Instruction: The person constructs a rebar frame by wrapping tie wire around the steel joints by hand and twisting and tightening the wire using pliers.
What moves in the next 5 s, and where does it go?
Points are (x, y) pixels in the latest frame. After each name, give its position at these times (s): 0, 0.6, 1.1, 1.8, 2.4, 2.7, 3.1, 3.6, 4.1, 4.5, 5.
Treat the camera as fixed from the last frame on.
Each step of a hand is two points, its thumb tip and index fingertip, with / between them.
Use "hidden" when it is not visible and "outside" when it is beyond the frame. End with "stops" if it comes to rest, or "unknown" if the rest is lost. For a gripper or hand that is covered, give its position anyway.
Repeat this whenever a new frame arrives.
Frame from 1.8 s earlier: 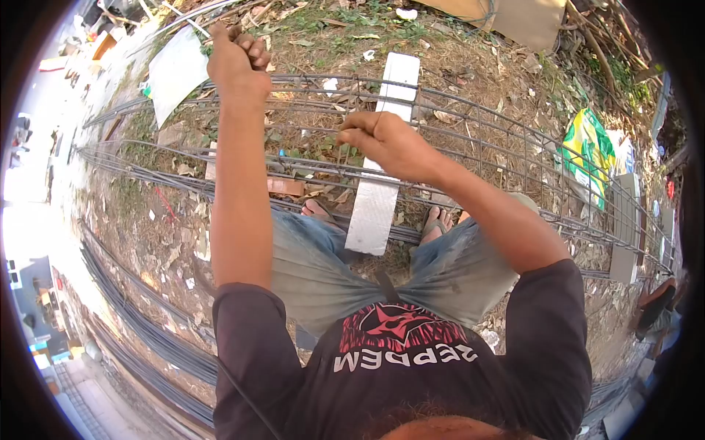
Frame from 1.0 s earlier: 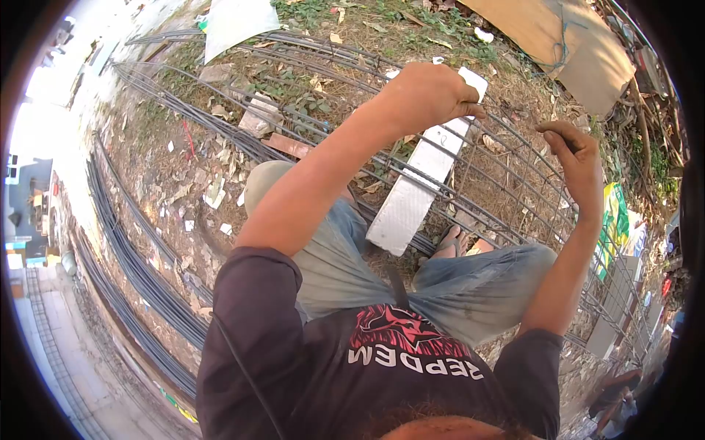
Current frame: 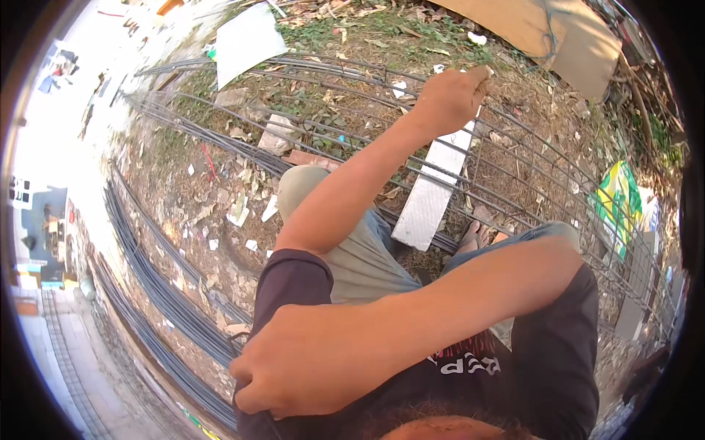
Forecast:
thin tie wire: (488, 75) (466, 65) (527, 109) (454, 142) (462, 176) (453, 178) (462, 134) (462, 127) (481, 123) (486, 121) (497, 134)
left hand: (488, 84)/(480, 83) (466, 66)/(474, 80) (521, 119)/(519, 129) (418, 149)/(409, 151) (408, 189)/(401, 188) (410, 182)/(408, 185) (432, 134)/(434, 139) (435, 134)/(438, 137) (470, 126)/(474, 144) (474, 120)/(480, 140) (502, 168)/(501, 180)
right hand: (278, 406)/(254, 395) (400, 173)/(388, 147) (540, 94)/(529, 102) (572, 96)/(570, 99) (568, 119)/(568, 124) (548, 132)/(548, 133) (497, 140)/(492, 139) (492, 130)/(490, 126) (499, 128)/(500, 123) (502, 128)/(502, 121) (539, 131)/(488, 94)

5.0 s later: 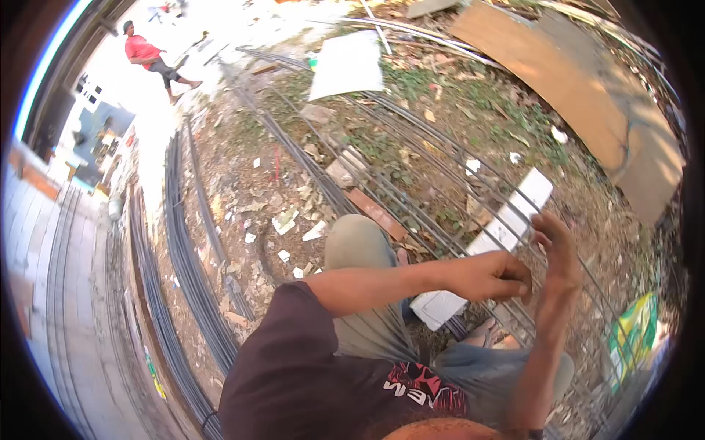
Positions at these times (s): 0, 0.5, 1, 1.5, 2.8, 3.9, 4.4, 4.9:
thin tie wire: (531, 264) (444, 214) (481, 226) (464, 152) (379, 128) (424, 105) (424, 120) (425, 116)
left hand: (523, 293)/(519, 302) (406, 109)/(419, 112) (367, 107)/(379, 108) (453, 144)/(467, 150) (344, 106)/(354, 107) (406, 120)/(405, 118) (412, 126)/(412, 125) (421, 115)/(418, 116)
right hand: (562, 283)/(539, 222) (438, 291)/(448, 268) (556, 309)/(554, 303) (471, 286)/(502, 256) (519, 342)/(509, 344) (448, 100)/(443, 101) (440, 113)/(437, 114) (430, 118)/(430, 120)

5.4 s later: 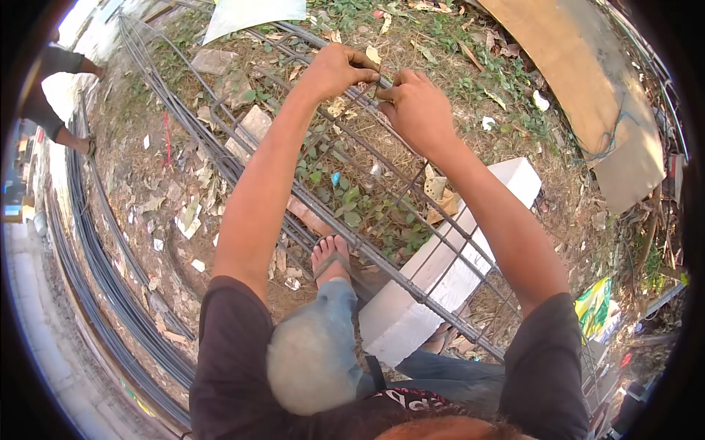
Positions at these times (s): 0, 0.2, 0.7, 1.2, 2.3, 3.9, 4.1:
thin tie wire: (380, 81) (380, 82) (377, 85) (379, 69) (355, 35) hidden hidden
left hand: (376, 75)/(373, 70) (376, 76)/(372, 73) (377, 77)/(373, 75) (374, 76)/(371, 76) (379, 80)/(367, 83) (365, 73)/(347, 43) (351, 120)/(331, 78)
right hand: (389, 103)/(386, 94) (385, 95)/(393, 83) (371, 95)/(378, 104) (392, 80)/(384, 51) (378, 24)/(377, 18) (571, 427)/(573, 422) (465, 402)/(464, 402)

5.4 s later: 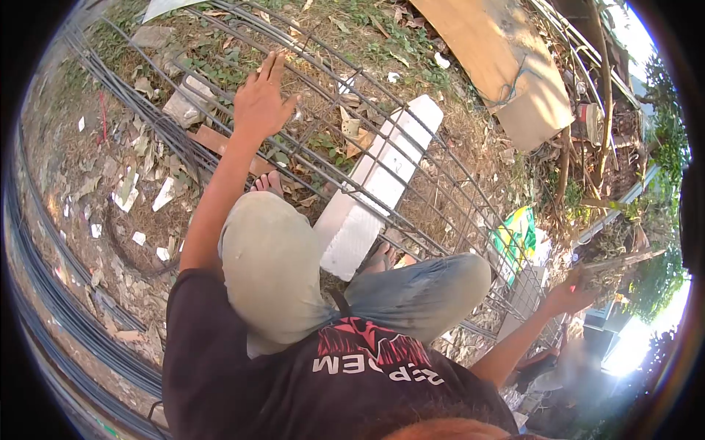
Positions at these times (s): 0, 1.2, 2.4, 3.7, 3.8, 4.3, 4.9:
metal pliers with orange and black handles: (615, 264) (462, 371) (382, 32) (336, 14) (341, 19) (348, 20) (337, 11)
thin tie wire: hidden hidden (304, 31) (288, 37) (291, 37) (296, 40) (290, 35)
right hand: (576, 267)/(587, 272) (475, 369)/(469, 366) (408, 30)/(398, 28) (350, 9)/outside (355, 16)/(360, 4) (359, 20)/(371, 14) (353, 2)/outside

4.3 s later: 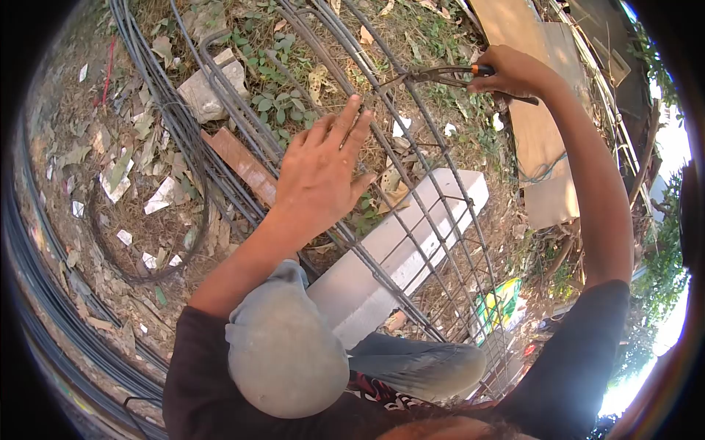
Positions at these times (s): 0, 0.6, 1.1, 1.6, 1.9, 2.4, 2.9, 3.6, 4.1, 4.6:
metal pliers with orange and black handles: (456, 76) (454, 63) (455, 77) (485, 68) (491, 71) (491, 82) (489, 76) (458, 292) (456, 306) (454, 316)
thin tie wire: (391, 81) (394, 81) (397, 80) hidden hidden hidden hidden (511, 112) (509, 368) (512, 389)
left hand: (365, 174)/(367, 113) (364, 174)/(366, 113) (390, 159)/(396, 86) (487, 95)/(477, 63) (484, 93)/(474, 71) (486, 97)/(483, 62) (483, 97)/(478, 70) (514, 105)/(500, 118) (494, 376)/(492, 364) (501, 391)/(507, 374)
right hand: (475, 91)/(489, 89) (482, 67)/(474, 36) (477, 82)/(497, 82) (488, 81)/(508, 82) (512, 80)/(503, 51) (502, 91)/(504, 80) (509, 93)/(513, 83) (460, 327)/(449, 321) (514, 387)/(534, 373) (516, 390)/(522, 379)

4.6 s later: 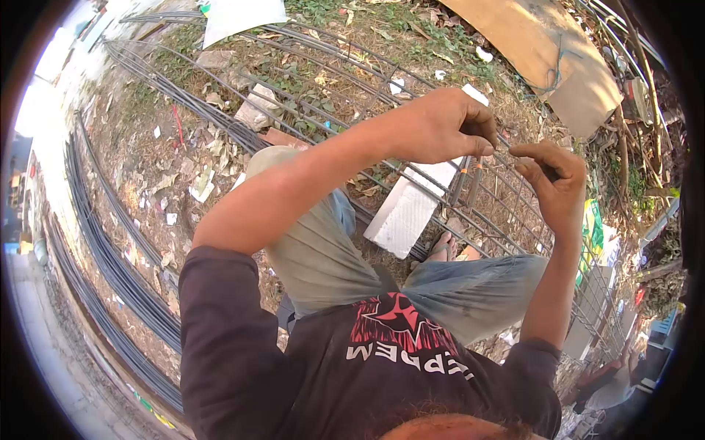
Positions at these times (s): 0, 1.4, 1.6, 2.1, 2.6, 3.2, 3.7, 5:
thin tie wire: (502, 152) (378, 81) (379, 83) (382, 92) (384, 88) (382, 87) (386, 80) (395, 74)
left hand: (485, 154)/(488, 143) (363, 101)/(364, 101) (365, 98)/(364, 97) (383, 83)/(376, 82) (383, 81)/(378, 77) (383, 83)/(376, 82) (383, 82)/(376, 82) (377, 97)/(358, 100)
right hand: (517, 159)/(518, 148) (391, 76)/(390, 73) (393, 78)/(393, 78) (386, 120)/(387, 106) (382, 102)/(396, 98) (378, 99)/(390, 104) (393, 90)/(393, 79) (408, 69)/(407, 65)

